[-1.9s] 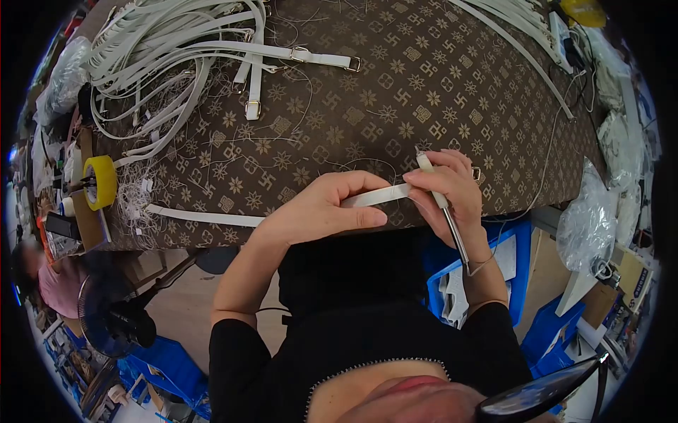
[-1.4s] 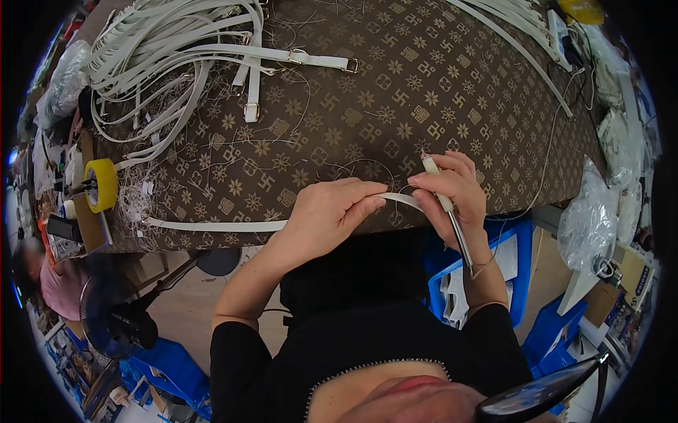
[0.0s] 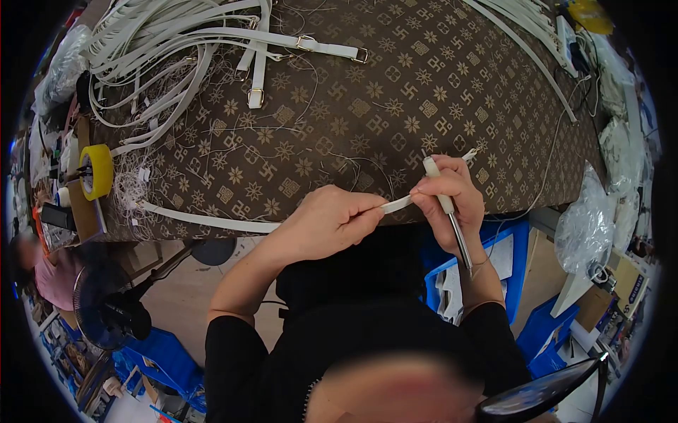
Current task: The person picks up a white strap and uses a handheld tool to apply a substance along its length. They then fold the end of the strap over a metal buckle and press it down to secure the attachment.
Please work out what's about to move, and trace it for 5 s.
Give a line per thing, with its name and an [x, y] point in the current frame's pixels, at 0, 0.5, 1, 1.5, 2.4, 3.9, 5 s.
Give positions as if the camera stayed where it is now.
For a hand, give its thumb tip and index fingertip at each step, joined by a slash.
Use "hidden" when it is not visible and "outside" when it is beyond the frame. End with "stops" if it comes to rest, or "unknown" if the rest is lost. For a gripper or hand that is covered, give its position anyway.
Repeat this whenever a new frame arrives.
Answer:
white strap with metal buckle: [339, 220] [341, 218] [349, 207] [346, 213] [343, 229] [386, 224] [375, 230]
corded metal heat pen with white grip: [448, 209] [477, 210] [490, 210] [464, 205] [438, 220] [458, 196] [447, 193]
left hand: [378, 215]/[375, 225] [371, 214]/[384, 191] [371, 215]/[377, 184] [374, 217]/[380, 189] [373, 216]/[378, 226] [374, 227]/[382, 217] [402, 253]/[394, 227]
right hand: [411, 196]/[417, 188] [440, 193]/[449, 186] [455, 199]/[469, 188] [423, 201]/[432, 181] [401, 212]/[400, 202] [425, 194]/[412, 184] [412, 214]/[401, 198]

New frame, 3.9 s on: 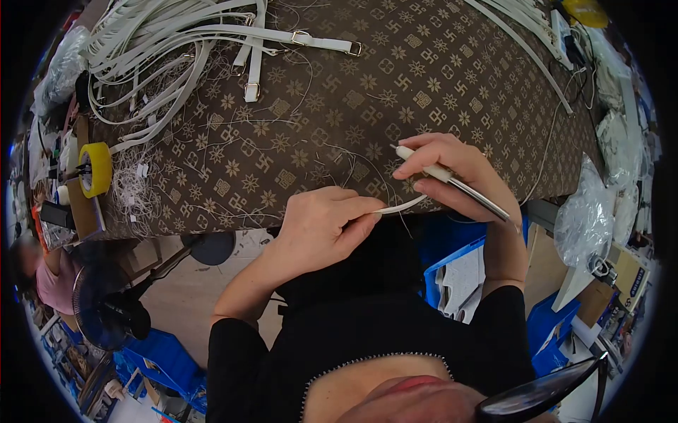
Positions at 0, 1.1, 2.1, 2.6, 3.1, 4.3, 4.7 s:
white strap with metal buckle: [381, 211] [370, 218] [401, 209] [397, 209] [396, 211] [342, 175] [319, 185]
corded metal heat pen with white grip: [453, 182] [442, 180] [430, 199] [429, 198] [427, 198] [484, 160] [446, 160]
left hand: [370, 216]/[378, 206] [399, 241]/[390, 216] [392, 218]/[394, 201] [383, 209]/[385, 194] [385, 215]/[388, 214] [315, 189]/[330, 171] [276, 197]/[281, 176]
right hand: [420, 181]/[407, 170] [408, 201]/[397, 186] [403, 184]/[397, 174] [401, 183]/[395, 174] [402, 183]/[399, 174] [451, 137]/[454, 121] [414, 146]/[409, 133]

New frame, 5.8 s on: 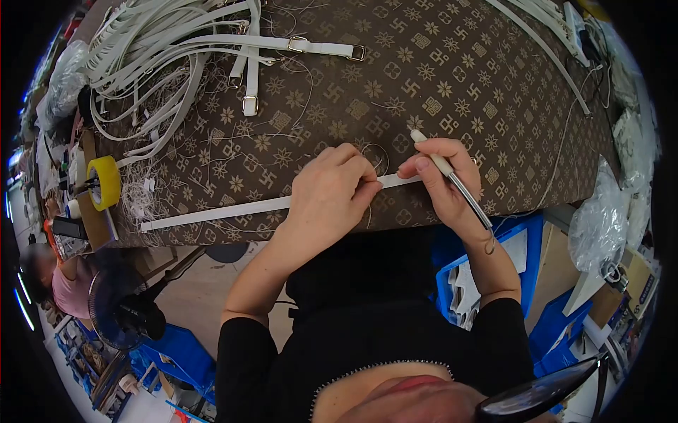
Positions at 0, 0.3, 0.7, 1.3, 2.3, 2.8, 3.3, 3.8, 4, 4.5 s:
white strap with metal buckle: [328, 195] [325, 195] [323, 194] [320, 194] [310, 194] [308, 194] [307, 194] [307, 194] [307, 194] hidden
corded metal heat pen with white grip: [452, 177] [451, 178] [451, 177] [460, 170] [419, 226] [417, 223] stops
left hand: [372, 187]/[367, 182] [367, 192]/[364, 187] [345, 198]/[355, 182] [342, 196]/[337, 195] stops
right hand: [420, 161]/[416, 146] [419, 160]/[416, 145] [419, 160]/[415, 145] [430, 155]/[426, 126] [377, 211]/[384, 202] stops

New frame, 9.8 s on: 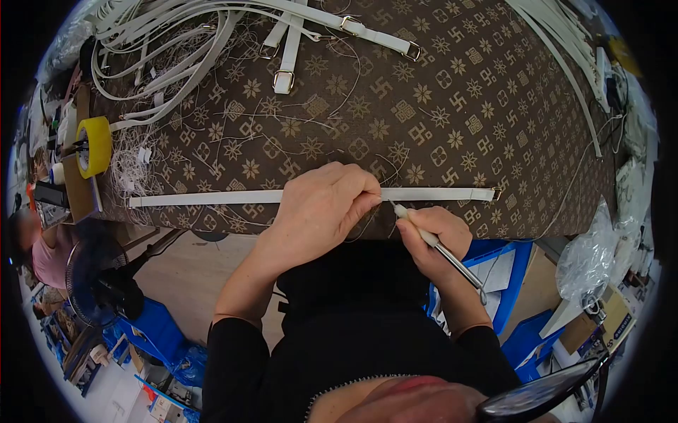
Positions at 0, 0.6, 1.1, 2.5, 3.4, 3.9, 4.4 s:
corded metal heat pen with white grip: [436, 244] [462, 238] [464, 225] [437, 245] stops
left hand: [374, 198]/[367, 191] [364, 206]/[372, 192] [377, 204]/[374, 183] [369, 200]/[385, 182] [374, 201]/[385, 185] [374, 201]/[383, 187] unknown
right hand: [395, 222]/[408, 214] [429, 218]/[438, 213] [426, 206]/[435, 196] [395, 222]/[410, 216] [392, 220]/[406, 212] stops

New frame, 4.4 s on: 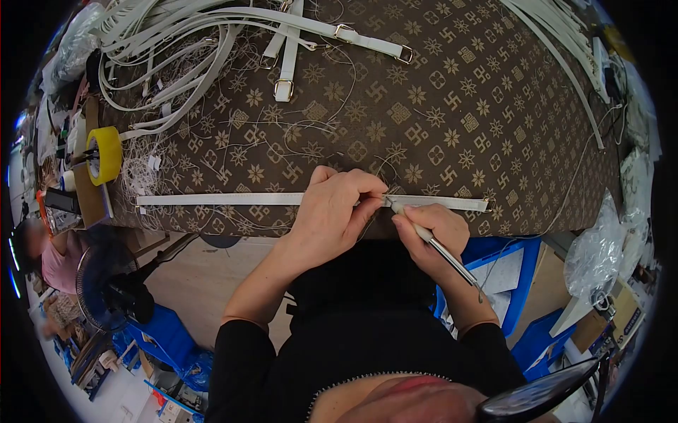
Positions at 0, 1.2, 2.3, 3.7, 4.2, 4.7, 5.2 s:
corded metal heat pen with white grip: [432, 241] [433, 242] [497, 247] [436, 227] [430, 227] [429, 227] [441, 226]
right hand: [392, 219]/[404, 211] [393, 220]/[405, 212] [473, 237]/[481, 217] [395, 212]/[407, 197] [392, 210]/[403, 199] [392, 209]/[403, 198] [399, 210]/[411, 200]

